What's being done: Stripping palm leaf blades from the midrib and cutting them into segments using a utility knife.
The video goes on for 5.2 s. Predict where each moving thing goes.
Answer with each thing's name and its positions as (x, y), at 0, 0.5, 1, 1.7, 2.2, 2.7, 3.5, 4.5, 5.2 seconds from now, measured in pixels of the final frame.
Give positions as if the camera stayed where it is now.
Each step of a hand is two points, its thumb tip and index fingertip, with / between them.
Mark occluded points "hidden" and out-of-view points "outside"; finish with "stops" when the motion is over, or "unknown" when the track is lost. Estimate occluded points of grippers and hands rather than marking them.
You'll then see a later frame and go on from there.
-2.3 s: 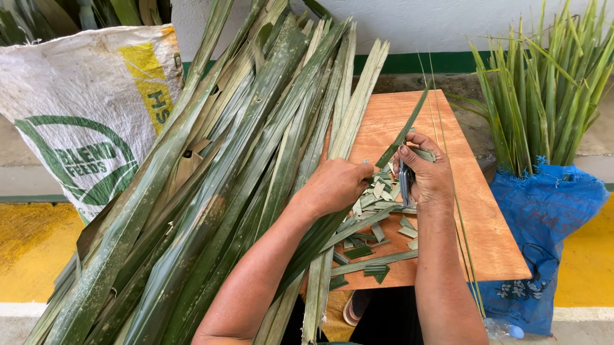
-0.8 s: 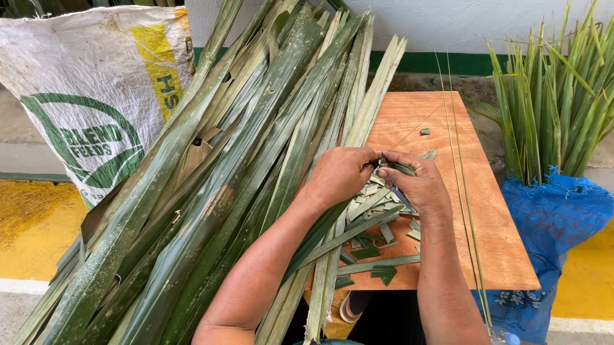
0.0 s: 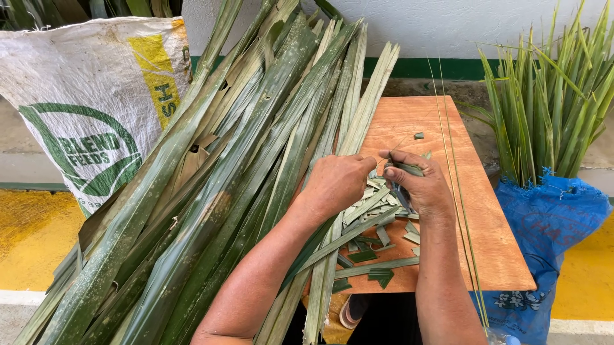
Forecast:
grey utility knife: (400, 195) (405, 190) (419, 184) (414, 192) (399, 193) (412, 185) (396, 193) stops
dark green palm leaf: (309, 246) (309, 250) (308, 250) (315, 230) (320, 233) (314, 230) (327, 218) stops
left hand: (362, 174)/(365, 171) (362, 181)/(367, 177) (348, 193)/(360, 192) (355, 174)/(358, 173) (367, 182)/(368, 182) (363, 169)/(365, 168) (381, 146)/(378, 139) (381, 159)/(378, 160) (384, 160)/(383, 161)
right hand: (386, 169)/(384, 152) (397, 161)/(394, 146) (423, 150)/(420, 137) (407, 169)/(402, 151) (384, 175)/(382, 158) (409, 154)/(404, 140) (395, 162)/(388, 155) (395, 171)/(386, 153) (391, 173)/(386, 153)

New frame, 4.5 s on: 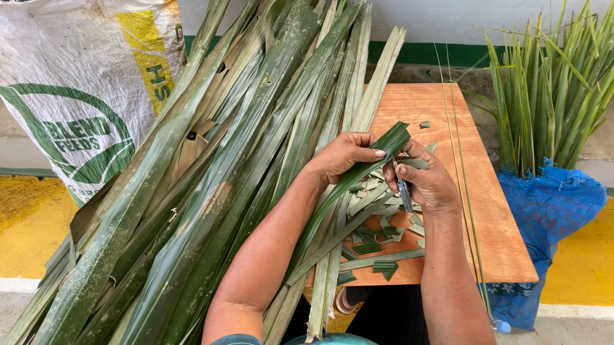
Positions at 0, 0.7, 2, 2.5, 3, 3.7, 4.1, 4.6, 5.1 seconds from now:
grey utility knife: (403, 189) (402, 186) (421, 179) (399, 192) (400, 191) (404, 187) (407, 183) (420, 178) (409, 190)
dark green palm leaf: (326, 206) (328, 210) (330, 217) (330, 232) (328, 228) (324, 238) (326, 235) (323, 219) (326, 215)
left hand: (384, 153)/(381, 154) (387, 155)/(387, 156) (383, 167)/(383, 165) (379, 156)/(375, 154) (377, 150)/(377, 152) (381, 156)/(379, 153) (382, 157)/(380, 155) (375, 158)/(371, 156) (375, 159)/(373, 160)
right hand: (400, 166)/(389, 147) (396, 169)/(390, 147) (419, 145)/(422, 132) (391, 156)/(387, 150) (388, 158)/(391, 152) (389, 155)/(391, 146) (389, 158)/(394, 152) (416, 144)/(420, 136) (403, 161)/(393, 144)

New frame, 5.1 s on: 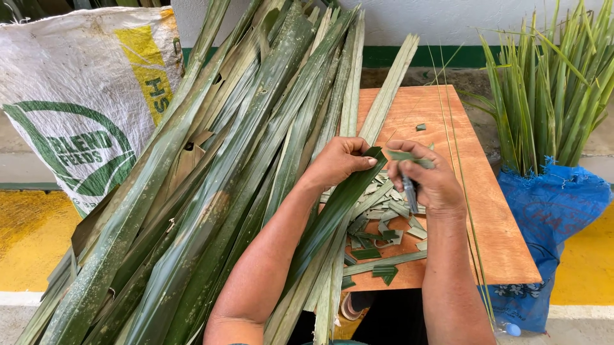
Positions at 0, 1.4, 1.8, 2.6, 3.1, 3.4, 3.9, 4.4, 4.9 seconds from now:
grey utility knife: (410, 192) (406, 193) (406, 192) (408, 187) (406, 191) (409, 189) (423, 180) (443, 169) (410, 173)
dark green palm leaf: (328, 218) (332, 220) (329, 229) (333, 216) (333, 218) (332, 217) (321, 216) (302, 211) (326, 205)
left hand: (375, 161)/(373, 162) (379, 167)/(380, 163) (377, 166)/(379, 160) (378, 160)/(380, 166) (379, 167)/(384, 169) (382, 173)/(381, 178) (373, 184)/(373, 181) (354, 180)/(354, 179) (369, 135)/(371, 133)
right hand: (402, 163)/(391, 146) (391, 171)/(387, 149) (386, 172)/(387, 153) (395, 164)/(393, 142) (394, 168)/(390, 151) (400, 163)/(395, 147) (423, 144)/(427, 131) (476, 134)/(471, 129) (444, 136)/(424, 136)

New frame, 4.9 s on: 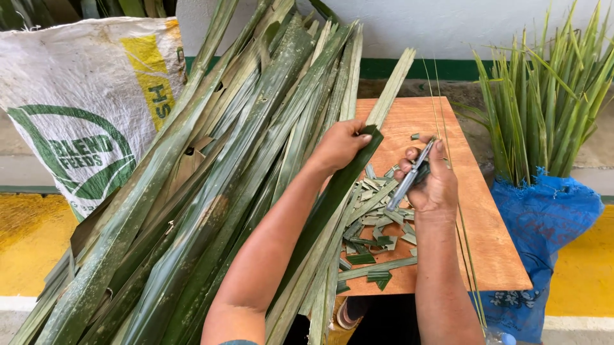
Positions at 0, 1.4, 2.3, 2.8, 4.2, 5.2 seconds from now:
grey utility knife: (410, 176) (403, 128) (411, 169) (403, 183) (403, 171) (396, 190)
dark green palm leaf: (326, 206) (344, 209) (332, 208) (332, 211) (335, 218) (325, 251)
left hand: (370, 139)/(372, 137) (378, 170)/(385, 165) (371, 157)/(378, 157) (377, 156)/(380, 162) (383, 168)/(383, 174) (377, 169)/(366, 165)
right hand: (443, 141)/(423, 140) (443, 138)/(409, 148) (430, 147)/(398, 142) (403, 167)/(390, 147) (387, 172)/(394, 153) (388, 164)/(380, 159)

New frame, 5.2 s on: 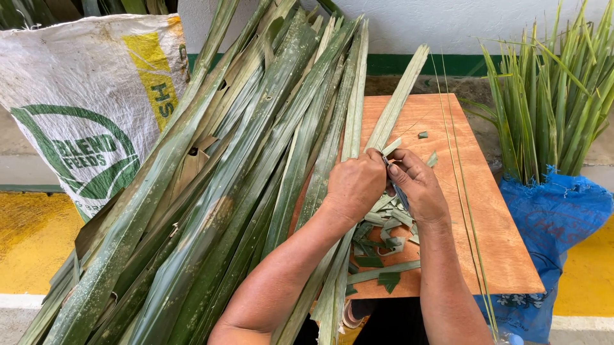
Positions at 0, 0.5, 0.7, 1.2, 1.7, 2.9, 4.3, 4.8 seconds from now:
grey utility knife: (398, 189) (398, 184) (398, 182) (405, 167) (409, 184) (408, 180) (409, 180) (405, 185)
dark green palm leaf: (326, 251) (327, 250) (327, 250) (329, 235) (330, 225) (334, 224) (324, 256) (332, 229)
left hand: (379, 168)/(367, 164) (372, 164)/(371, 162) (374, 163)/(373, 157) (378, 165)/(372, 168) (375, 166)/(369, 171) (382, 170)/(382, 176) (374, 174)/(373, 172) (385, 172)/(384, 170)
right hand: (390, 163)/(382, 158) (390, 165)/(388, 150) (390, 162)/(385, 147) (389, 162)/(396, 144) (402, 163)/(394, 151) (402, 163)/(398, 143) (400, 161)/(401, 142) (409, 168)/(397, 151)

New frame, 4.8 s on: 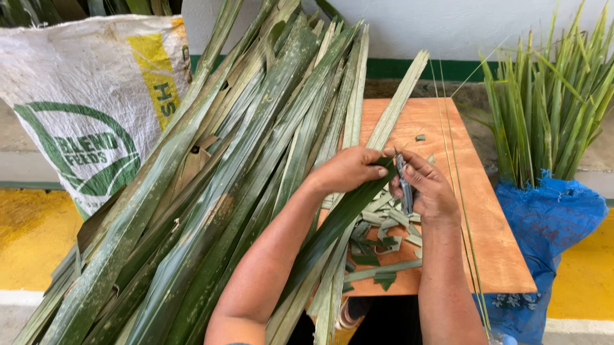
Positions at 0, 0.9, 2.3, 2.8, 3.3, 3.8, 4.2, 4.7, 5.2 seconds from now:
grey utility knife: (404, 183) (403, 184) (405, 164) (415, 167) (419, 160) (396, 188) (394, 188) (394, 187) (394, 167)
dark green palm leaf: (332, 225) (335, 214) (337, 216) (338, 218) (336, 216) (330, 252) (331, 248) stops
left hand: (385, 169)/(384, 168) (376, 168)/(385, 159) (385, 167)/(383, 172) (386, 169)/(385, 175) (380, 164)/(380, 164) (369, 167)/(369, 149) (365, 162)/(364, 157) (368, 164)/(367, 153) (370, 164)/(369, 161)
right hand: (409, 166)/(397, 150) (404, 168)/(390, 150) (393, 167)/(396, 147) (400, 163)/(404, 142) (412, 161)/(418, 136) (389, 166)/(382, 156) (385, 167)/(382, 157) (386, 165)/(383, 149) (382, 167)/(386, 147)

